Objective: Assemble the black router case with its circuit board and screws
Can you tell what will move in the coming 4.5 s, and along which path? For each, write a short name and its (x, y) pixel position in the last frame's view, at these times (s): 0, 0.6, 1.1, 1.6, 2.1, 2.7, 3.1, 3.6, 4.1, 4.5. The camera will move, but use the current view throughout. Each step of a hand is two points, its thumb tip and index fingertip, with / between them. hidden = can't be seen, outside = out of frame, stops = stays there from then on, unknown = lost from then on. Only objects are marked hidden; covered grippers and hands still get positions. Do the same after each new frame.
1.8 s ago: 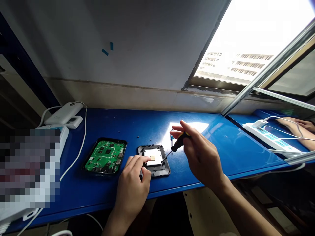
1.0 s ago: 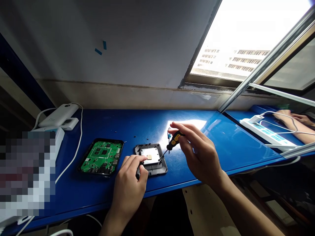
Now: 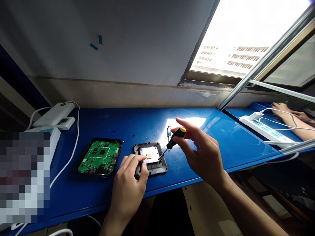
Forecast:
black and yellow screwdriver: (172, 142) (169, 143) (169, 142) (151, 121) (150, 122) (159, 128) (156, 131) stops
left hand: (144, 162)/(147, 159) (145, 161)/(148, 160) (145, 161)/(148, 160) (143, 163)/(149, 160) (141, 162)/(145, 158) (138, 161)/(140, 155) stops
right hand: (175, 137)/(174, 122) (173, 139)/(168, 128) (169, 139)/(171, 123) (152, 118)/(159, 110) (152, 119)/(158, 112) (160, 118)/(163, 113) (157, 121)/(159, 116) stops

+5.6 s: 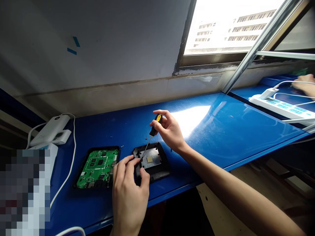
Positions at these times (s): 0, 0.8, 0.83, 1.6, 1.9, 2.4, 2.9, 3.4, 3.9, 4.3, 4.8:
black and yellow screwdriver: (153, 132) (155, 130) (156, 129) (154, 132) (146, 134) (135, 143) (142, 141) (136, 145) (134, 149) stops
right hand: (152, 121)/(154, 114) (154, 119)/(156, 112) (154, 119)/(157, 112) (153, 123)/(154, 113) (145, 129)/(141, 112) (133, 138)/(121, 129) (134, 134)/(131, 124) (139, 130)/(126, 116) (136, 140)/(121, 121) (133, 138)/(121, 121) (127, 142)/(126, 125)

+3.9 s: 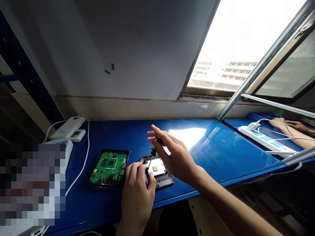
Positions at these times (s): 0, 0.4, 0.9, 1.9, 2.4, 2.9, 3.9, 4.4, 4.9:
right hand: (155, 144)/(148, 129) (153, 143)/(147, 129) (148, 145)/(148, 132) (148, 145)/(148, 135) (153, 143)/(149, 133) (153, 144)/(149, 136) (151, 146)/(147, 139) (145, 149)/(145, 142) (150, 153)/(145, 140)

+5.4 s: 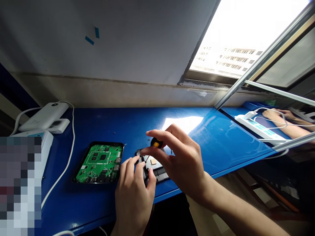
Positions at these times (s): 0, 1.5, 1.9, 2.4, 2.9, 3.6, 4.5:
black and yellow screwdriver: (155, 146) (146, 143) (147, 126) (145, 126) (188, 137) (178, 137) (170, 140)
left hand: (148, 168)/(146, 164) (147, 167)/(146, 164) (147, 166)/(146, 164) (148, 165)/(146, 163) (149, 166)/(146, 164) (148, 166)/(145, 164) (111, 182)/(96, 170)
right hand: (143, 148)/(148, 134) (141, 145)/(137, 126) (149, 121)/(149, 108) (149, 121)/(149, 110) (198, 131)/(196, 123) (188, 130)/(184, 124) (175, 139)/(174, 138)

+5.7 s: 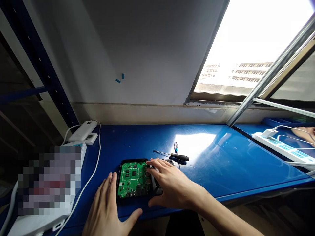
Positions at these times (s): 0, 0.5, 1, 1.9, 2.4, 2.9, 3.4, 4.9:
green circuit board: (135, 179) (136, 180) (135, 180) (137, 178) (137, 177) (143, 171) (146, 162) (158, 180)
black plastic router case shell: (134, 181) (135, 181) (135, 183) (135, 185) (134, 185) (135, 185) (136, 181) (160, 194)
left hand: (132, 202)/(114, 173) (133, 193)/(118, 166) (132, 196)/(119, 167) (133, 194)/(119, 167) (131, 193)/(118, 168) (133, 191)/(123, 169) (128, 186)/(117, 169) (149, 193)/(144, 154)
right hand: (148, 207)/(145, 172) (150, 203)/(147, 178) (153, 203)/(149, 178) (150, 203)/(145, 170) (151, 186)/(141, 162) (158, 180)/(151, 152) (161, 173)/(158, 145) (170, 201)/(171, 155)

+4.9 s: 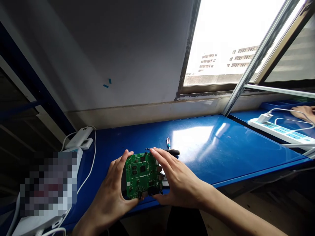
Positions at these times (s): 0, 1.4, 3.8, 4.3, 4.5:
green circuit board: (143, 174) (147, 193) (127, 200) (124, 165) (124, 168)
left hand: (137, 188)/(127, 152) (162, 218)/(132, 155) unknown
right hand: (156, 193)/(151, 149) (162, 224)/(162, 153) (153, 211)/(145, 156) (141, 171)/(131, 143) (141, 172)/(128, 147)

